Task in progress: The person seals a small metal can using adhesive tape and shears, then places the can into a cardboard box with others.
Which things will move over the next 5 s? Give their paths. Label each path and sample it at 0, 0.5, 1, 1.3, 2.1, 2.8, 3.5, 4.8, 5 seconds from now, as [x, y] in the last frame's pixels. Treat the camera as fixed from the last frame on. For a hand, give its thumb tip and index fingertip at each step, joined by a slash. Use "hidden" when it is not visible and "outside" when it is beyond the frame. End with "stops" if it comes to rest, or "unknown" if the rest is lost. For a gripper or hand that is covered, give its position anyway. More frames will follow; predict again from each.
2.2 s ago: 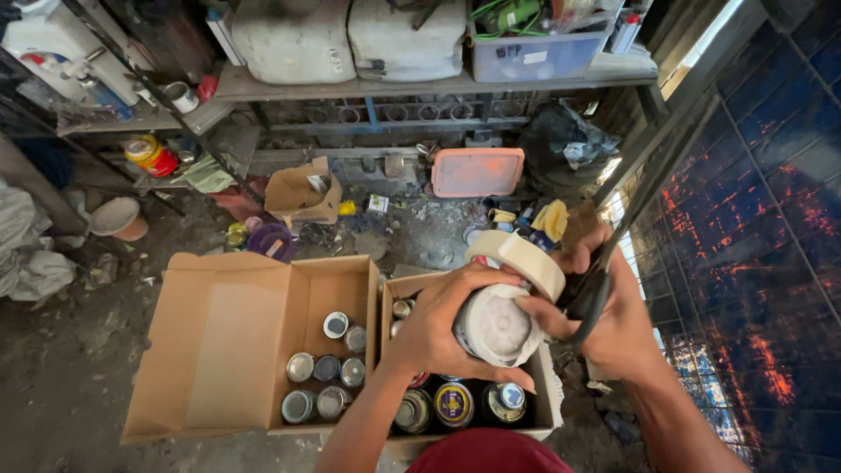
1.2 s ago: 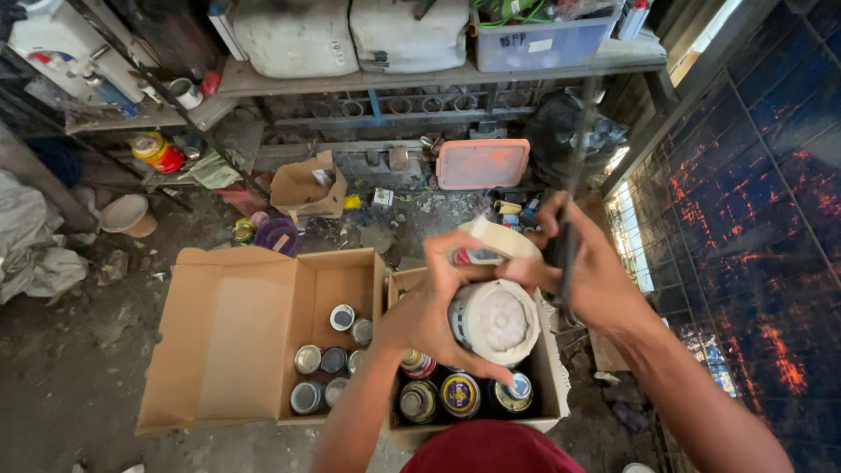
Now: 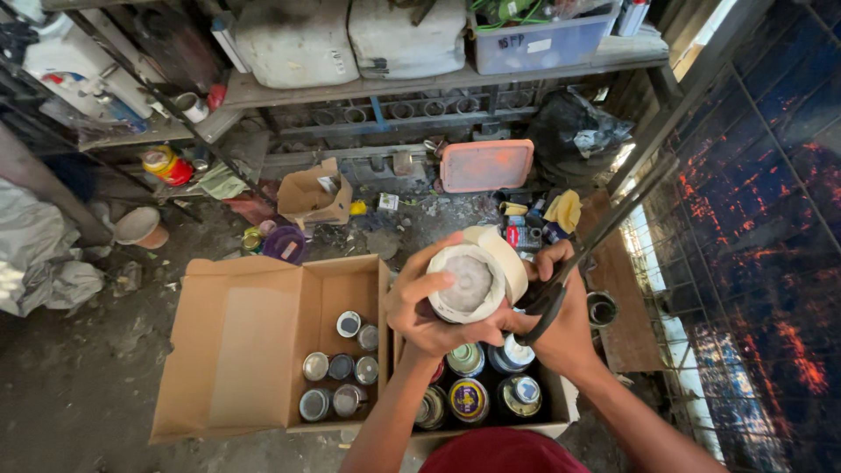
small can with whitish taped lid: [464, 284] [472, 286] [454, 289] [445, 282] [468, 268] [497, 265] [502, 269] [532, 278] [528, 271]
roll of masking tape: [499, 260] [503, 261] [494, 267] [489, 260] [511, 257] [535, 255] [537, 259] [536, 250] [535, 244]
large black-handled shears: [581, 255] [581, 263] [567, 280] [568, 281] [576, 303] [602, 309] [608, 303] [585, 234] [594, 235]
left hand: [502, 333]/[443, 270] [426, 305]/[443, 242] [424, 279]/[424, 221] [429, 287]/[420, 218] [453, 282]/[457, 240] [492, 293]/[483, 237] [508, 288]/[477, 248] [503, 254]/[469, 235] [504, 261]/[492, 241]
right hand: [492, 315]/[541, 274] [484, 330]/[543, 280] [462, 330]/[531, 290] [462, 323]/[532, 283] [473, 311]/[542, 289] [498, 310]/[567, 292] [506, 310]/[571, 289] [545, 296]/[571, 249] [543, 293]/[575, 246]

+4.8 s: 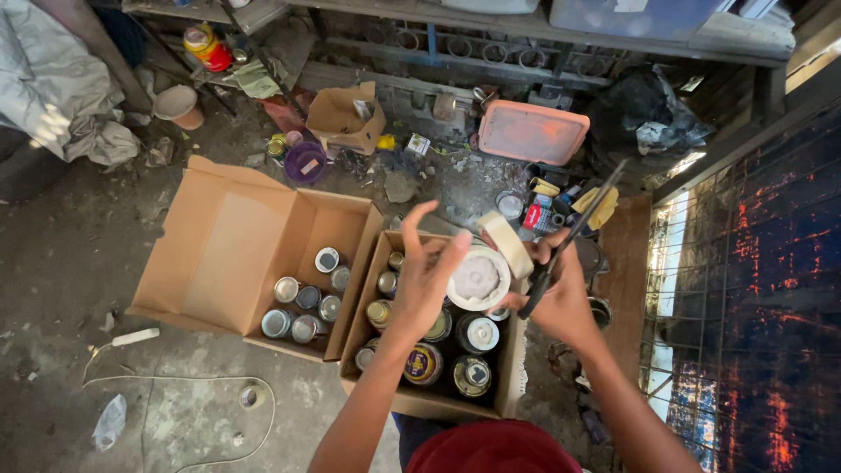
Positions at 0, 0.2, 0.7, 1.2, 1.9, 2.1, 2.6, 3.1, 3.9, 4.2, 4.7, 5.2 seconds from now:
small can with whitish taped lid: [477, 277] [477, 268] [444, 256] [471, 297] [465, 283] stops
small ribbed can with dark grey lid: [327, 260] [327, 260] [327, 260] [327, 260] [327, 260] [327, 260] [334, 243] [256, 186] [333, 247] [357, 251] [364, 266] [388, 268]
roll of masking tape: [506, 246] [505, 239] [528, 222] [583, 300] [544, 292] [531, 295] [463, 295] [378, 214] [467, 263] [489, 251] [502, 257] [521, 264]
large black-handled shears: [565, 244] [572, 249] [577, 251] [624, 321] [587, 306] [567, 319] [498, 299] [439, 223] [516, 288] [532, 281] [538, 314] [560, 328]
left hand: [462, 240]/[441, 207] [462, 248]/[463, 221] [431, 251]/[433, 242] [465, 286]/[461, 289] [466, 284]/[452, 272] [374, 263]/[374, 249] [341, 261]/[341, 225] [278, 219]/[278, 164] [388, 277]/[360, 182] [406, 264]/[363, 175] [416, 296]/[374, 185] [433, 279]/[395, 196]
right hand: [497, 297]/[544, 255] [495, 294]/[548, 254] [518, 255]/[564, 237] [575, 313]/[606, 312] [549, 309]/[572, 303] [533, 313]/[555, 306] [462, 312]/[484, 301] [392, 251]/[416, 226] [512, 322]/[485, 253] [558, 334]/[526, 249] [570, 352]/[547, 283] [591, 366]/[563, 295]

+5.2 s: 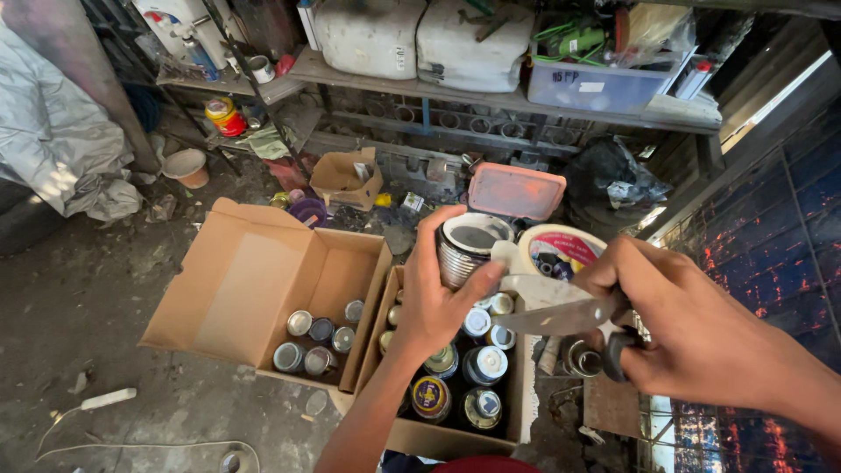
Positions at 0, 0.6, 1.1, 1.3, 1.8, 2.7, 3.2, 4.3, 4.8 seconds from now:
small ribbed can with dark grey lid: [473, 251] [480, 257] [493, 268] [477, 266] [483, 285] [485, 283] [503, 294] [496, 291] [491, 299]
roll of masking tape: [561, 261] [564, 268] [580, 235] [570, 249] [576, 258] [581, 240] [592, 240] [588, 247] [587, 257]
large black-handled shears: [598, 310] [593, 316] [572, 239] [613, 255] [611, 240] [595, 230] [594, 246] [590, 240] [598, 241]
left hand: [499, 267]/[461, 210] [508, 270]/[467, 212] [501, 286]/[484, 224] [475, 268]/[470, 221] [486, 338]/[478, 232] [435, 281]/[492, 240] [508, 337]/[494, 236] [495, 325]/[493, 263] [475, 348]/[496, 275]
right hand: [626, 341]/[598, 281] [631, 347]/[602, 284] [611, 294]/[623, 244] [627, 312]/[623, 256] [622, 310]/[633, 249] [614, 291]/[625, 238] [616, 301]/[631, 248] [619, 300]/[634, 247] [615, 292]/[632, 250]

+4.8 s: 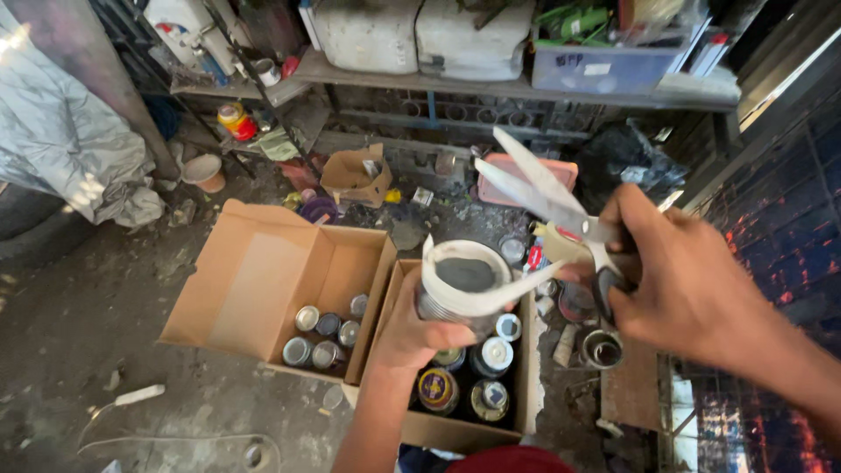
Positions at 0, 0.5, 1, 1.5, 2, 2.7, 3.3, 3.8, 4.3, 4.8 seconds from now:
small ribbed can with dark grey lid: [464, 286] [481, 277] [478, 284] [482, 280] [486, 275] [487, 279] [472, 281] [473, 287] [467, 280] [490, 301]
roll of masking tape: [576, 243] [587, 233] [591, 237] [595, 246] [611, 245] [612, 252] [585, 271] [608, 251] [597, 254] [613, 243]
large black-handled shears: [586, 227] [584, 254] [584, 240] [598, 249] [599, 254] [596, 261] [621, 263] [631, 258] [632, 252] [619, 250]
left hand: [461, 336]/[485, 264] [498, 340]/[511, 262] [495, 335]/[480, 246] [470, 313]/[486, 246] [476, 318]/[481, 242] [523, 328]/[492, 244] [488, 316]/[484, 253] [480, 324]/[487, 268] [480, 321]/[496, 264] [484, 340]/[495, 271]
right hand: [605, 278]/[621, 235] [624, 315]/[621, 248] [625, 296]/[632, 245] [615, 302]/[636, 254] [627, 309]/[641, 251] [626, 318]/[643, 262] [614, 317]/[624, 258] [638, 316]/[661, 265] [632, 311]/[654, 254] [642, 315]/[652, 254]

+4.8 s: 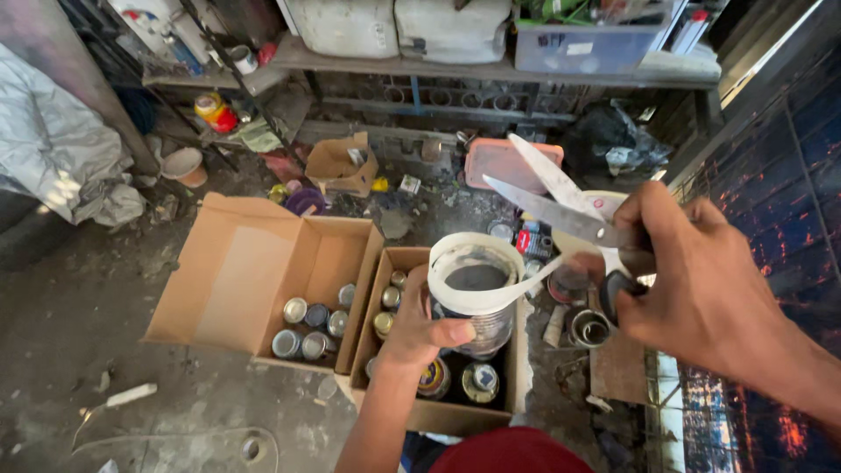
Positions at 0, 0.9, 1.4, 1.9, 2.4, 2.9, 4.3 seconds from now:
small ribbed can with dark grey lid: [474, 289] [482, 296] [476, 278] [471, 279] [470, 270] [454, 237] [468, 220]
roll of masking tape: [594, 226] [598, 233] [601, 239] [599, 251] [589, 272] [476, 324] [494, 318]
large black-handled shears: [601, 233] [597, 255] [594, 254] [594, 271] [599, 269] [580, 261] [535, 263]
left hand: [469, 328]/[480, 259] [499, 330]/[495, 242] [494, 332]/[480, 242] [510, 309]/[477, 232] [516, 305]/[460, 195] [469, 284]/[461, 151] [472, 271]/[485, 144]
right hand: [625, 297]/[632, 236] [626, 311]/[630, 253] [631, 311]/[636, 252] [627, 326]/[637, 268] [627, 325]/[630, 259] [567, 316]/[553, 231] [595, 311]/[548, 230]

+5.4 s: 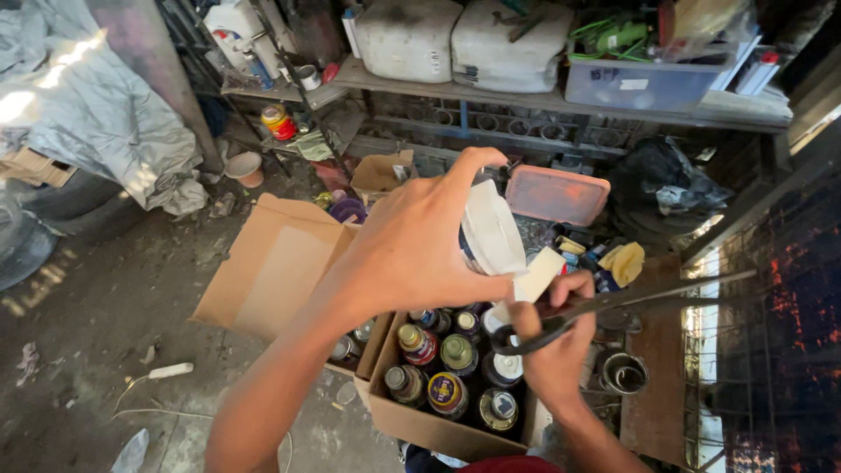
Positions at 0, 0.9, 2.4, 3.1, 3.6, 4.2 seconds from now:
small ribbed can with dark grey lid: [486, 234] [317, 261] [416, 335] [444, 327] [448, 347] [446, 382]
roll of masking tape: [528, 286] [532, 285] [459, 296] [480, 283] [469, 284] [471, 314]
large black-handled shears: [591, 305] [593, 287] [514, 255] [536, 258] [511, 256] [513, 275]
left hand: [508, 284]/[496, 160] [375, 286]/[289, 182] [459, 389]/[390, 280] [479, 383]/[419, 272] [483, 399]/[419, 294] [481, 437]/[415, 324]
right hand: [514, 294]/[554, 300] [533, 290]/[562, 291] [475, 308]/[489, 274] [486, 317]/[509, 277] [476, 295]/[492, 274] [466, 354]/[490, 299]

